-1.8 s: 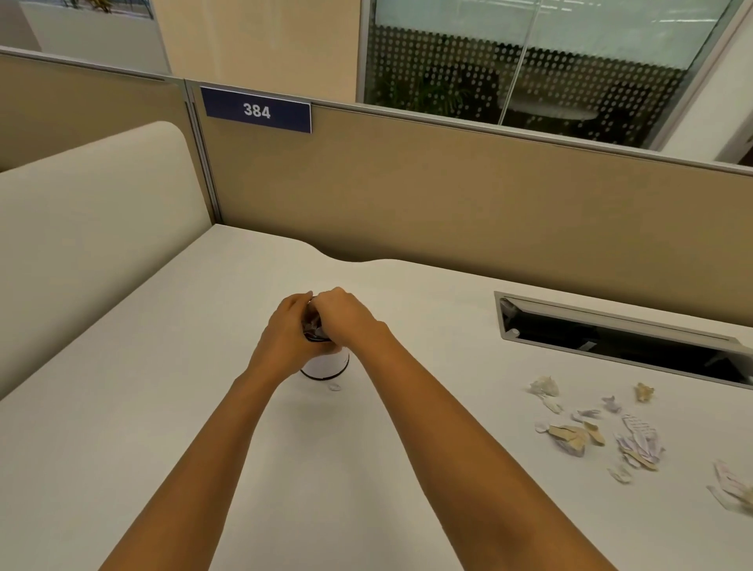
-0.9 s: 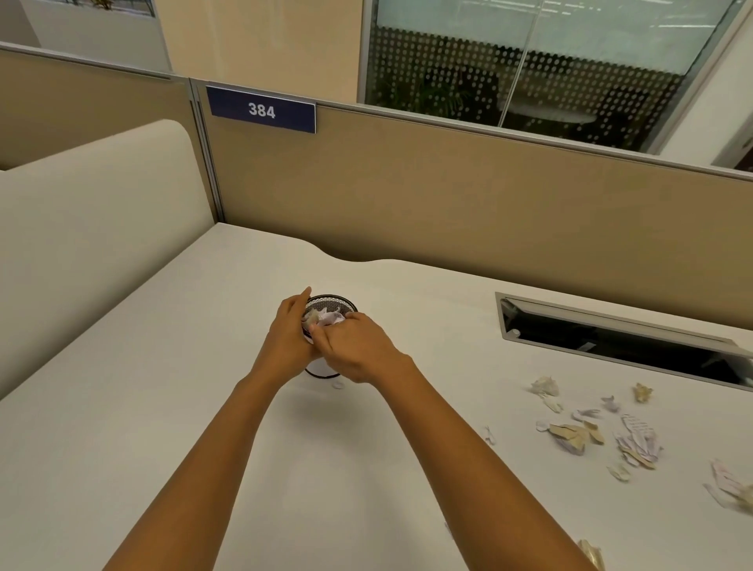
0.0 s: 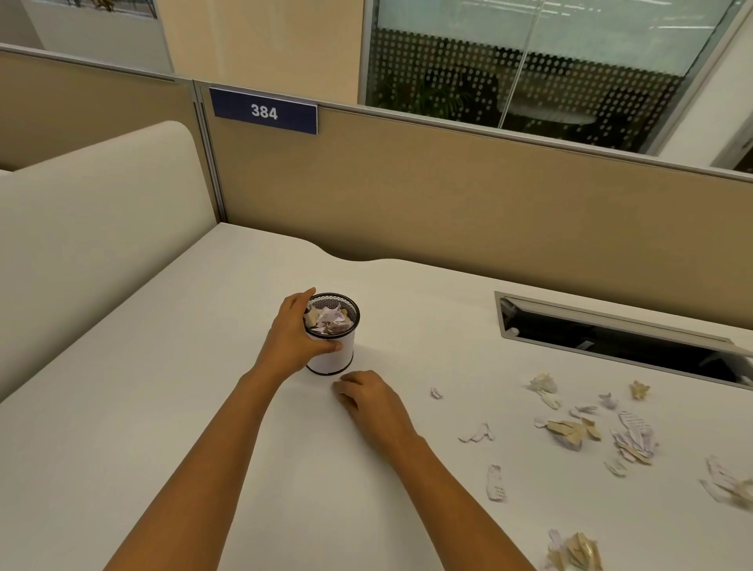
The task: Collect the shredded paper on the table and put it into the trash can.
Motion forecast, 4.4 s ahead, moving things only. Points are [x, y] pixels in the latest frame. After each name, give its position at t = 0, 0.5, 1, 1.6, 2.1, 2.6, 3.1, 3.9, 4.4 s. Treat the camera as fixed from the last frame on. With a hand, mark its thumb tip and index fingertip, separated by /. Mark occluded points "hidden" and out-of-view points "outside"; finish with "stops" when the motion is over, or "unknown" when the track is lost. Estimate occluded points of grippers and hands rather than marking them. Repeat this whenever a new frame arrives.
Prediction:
tiny white paper scrap: [338, 384] [355, 328] hidden hidden hidden hidden hidden hidden hidden
tan and white paper bunch: [575, 551] [575, 551] [575, 551] [575, 551] [575, 551] [575, 551] [575, 551] outside outside
white paper strip: [495, 483] [495, 483] [495, 483] [495, 483] [495, 483] [495, 483] [495, 483] [506, 548] outside
left hand: [341, 344]/[311, 287] [342, 343]/[312, 287] [330, 334]/[309, 284] [329, 326]/[308, 283] [344, 347]/[312, 285] [406, 371]/[399, 341] [473, 424]/[462, 391] outside/[553, 550] outside
right hand: [342, 392]/[335, 380] [356, 331]/[353, 326] [313, 325]/[304, 315] [311, 320]/[324, 340] [365, 299]/[357, 297] [498, 384]/[487, 370] [559, 442]/[538, 415] outside/[549, 531] outside/[572, 562]

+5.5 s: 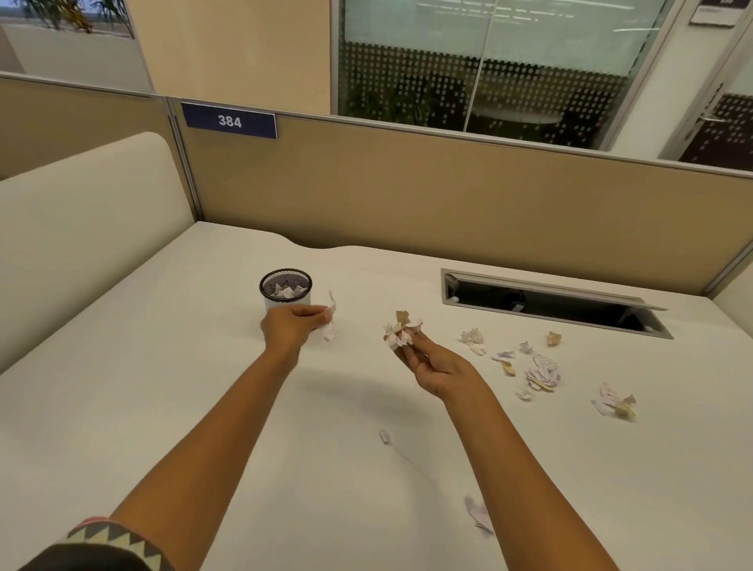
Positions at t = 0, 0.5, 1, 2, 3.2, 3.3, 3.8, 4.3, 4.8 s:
tan and white paper bunch: [400, 331] [339, 264] [292, 278] [280, 278] hidden hidden [287, 290] stops
white paper strip: [329, 318] [292, 271] hidden hidden hidden hidden hidden hidden hidden
left hand: [334, 313]/[325, 309] [292, 274]/[286, 272] [292, 288]/[281, 254] [290, 307]/[277, 261] [291, 305]/[275, 258] [292, 306]/[275, 258] [299, 312]/[276, 259] [373, 380]/[367, 354] [505, 512]/[496, 459]
right hand: [399, 335]/[395, 328] [341, 266]/[338, 263] [299, 267]/[295, 264] [274, 287]/[280, 289] [268, 284]/[276, 298] [266, 285]/[277, 297] [328, 266]/[326, 270] [436, 353]/[426, 344] [477, 420]/[460, 405]

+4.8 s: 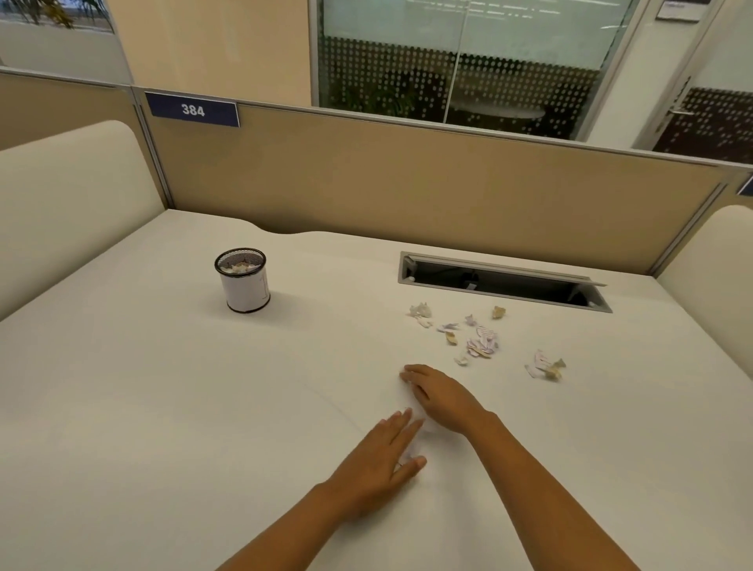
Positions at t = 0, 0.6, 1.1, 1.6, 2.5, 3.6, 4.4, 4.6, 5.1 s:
crumpled white paper piece: [408, 453] [387, 440] [368, 388] [382, 375] [463, 363] [471, 370] [408, 329] [365, 309] [246, 260]
white and yellowish paper clump: [546, 366] [546, 366] [546, 366] [546, 366] [547, 364] [517, 357] [485, 317] [440, 295] [316, 253]
left hand: [424, 455]/[423, 412] [392, 425]/[407, 425] [378, 381]/[377, 372] [390, 367]/[388, 358] [463, 358]/[468, 354] [478, 375]/[474, 369] [415, 329]/[409, 321] [368, 306]/[363, 298] [244, 249]/[242, 244]
right hand: [412, 381]/[400, 370] [442, 398]/[439, 395] [385, 437]/[378, 415] [430, 427]/[418, 422] [530, 351]/[528, 339] [511, 359]/[503, 356] [490, 316]/[483, 315] [439, 297]/[436, 293] [314, 255]/[313, 249]

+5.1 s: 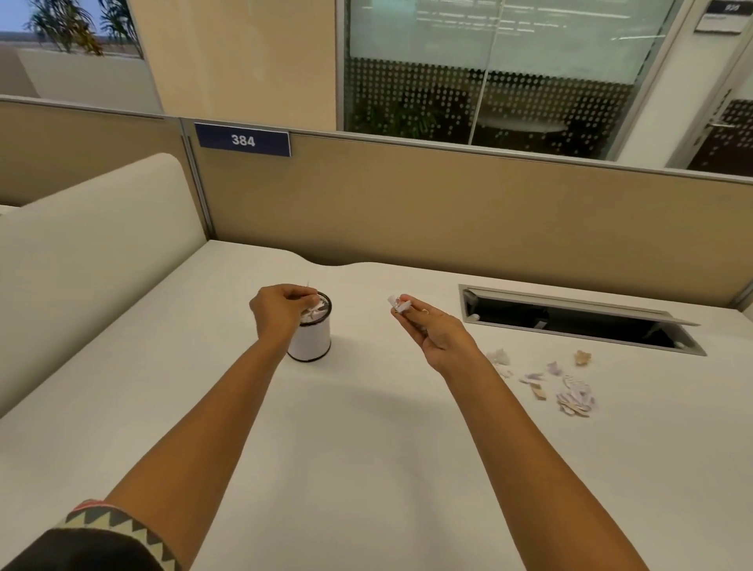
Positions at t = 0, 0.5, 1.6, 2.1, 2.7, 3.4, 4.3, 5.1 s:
white and yellowish paper clump: [400, 304] [324, 285] [305, 294] [299, 305] [300, 306] hidden [306, 312] hidden
left hand: [316, 297]/[312, 291] [305, 305]/[310, 302] [296, 299]/[299, 287] [304, 323]/[290, 274] [312, 337]/[294, 286] [310, 335]/[293, 286] [358, 327]/[360, 298] [508, 361]/[501, 338]
right hand: [400, 307]/[398, 300] [327, 290]/[329, 283] [313, 289]/[311, 289] [313, 295]/[304, 291] [288, 309]/[291, 310] [292, 314]/[303, 328] [445, 322]/[437, 317] [566, 385]/[564, 365]

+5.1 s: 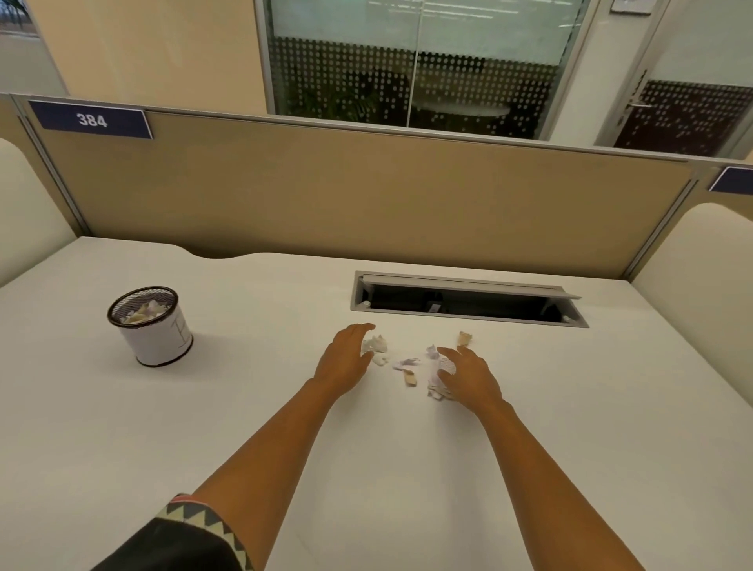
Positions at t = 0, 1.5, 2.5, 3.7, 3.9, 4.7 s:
crumpled cream paper: [376, 345] [367, 369] [321, 339] [141, 296] [156, 308] [154, 308]
lined shredded paper bunch: [440, 381] [427, 397] [405, 347] [139, 266] [141, 268] [147, 273]
left hand: [375, 348]/[372, 324] [365, 370]/[367, 362] [317, 345]/[313, 336] [121, 286]/[130, 282] [135, 292]/[149, 290] [143, 295]/[160, 283]
right hand: [438, 368]/[442, 347] [416, 403]/[422, 378] [408, 353]/[405, 348] [148, 279]/[158, 269] [148, 279]/[161, 272] [160, 281]/[176, 274]

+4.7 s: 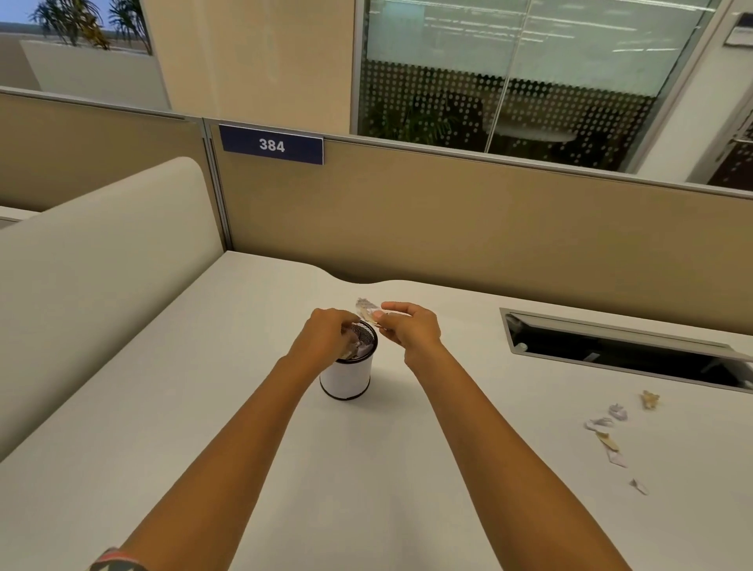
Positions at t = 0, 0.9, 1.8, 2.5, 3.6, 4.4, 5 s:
lined shredded paper bunch: [368, 310] [356, 334] [343, 339] hidden [379, 356] stops
narrow tan paper scrap: [607, 441] [607, 441] [607, 441] [607, 441] [641, 465] [687, 460] [675, 491]
twisted white paper scrap: [600, 424] [600, 424] [600, 424] [600, 424] [608, 423] [576, 422] [588, 421]
small white paper shred: [638, 486] [638, 486] [638, 486] [638, 486] [638, 486] [638, 486] [655, 492]
left hand: [349, 329]/[356, 316] [350, 349]/[334, 306] [349, 366]/[333, 311] [413, 369]/[394, 322] [611, 437]/[605, 409] [579, 427]/[578, 415] [593, 423]/[587, 416]
right hand: [372, 317]/[380, 309] [369, 321]/[359, 311] [330, 340]/[341, 350] [499, 373]/[486, 359] [658, 473]/[646, 466] [690, 468]/[685, 448] [665, 501]/[658, 491]

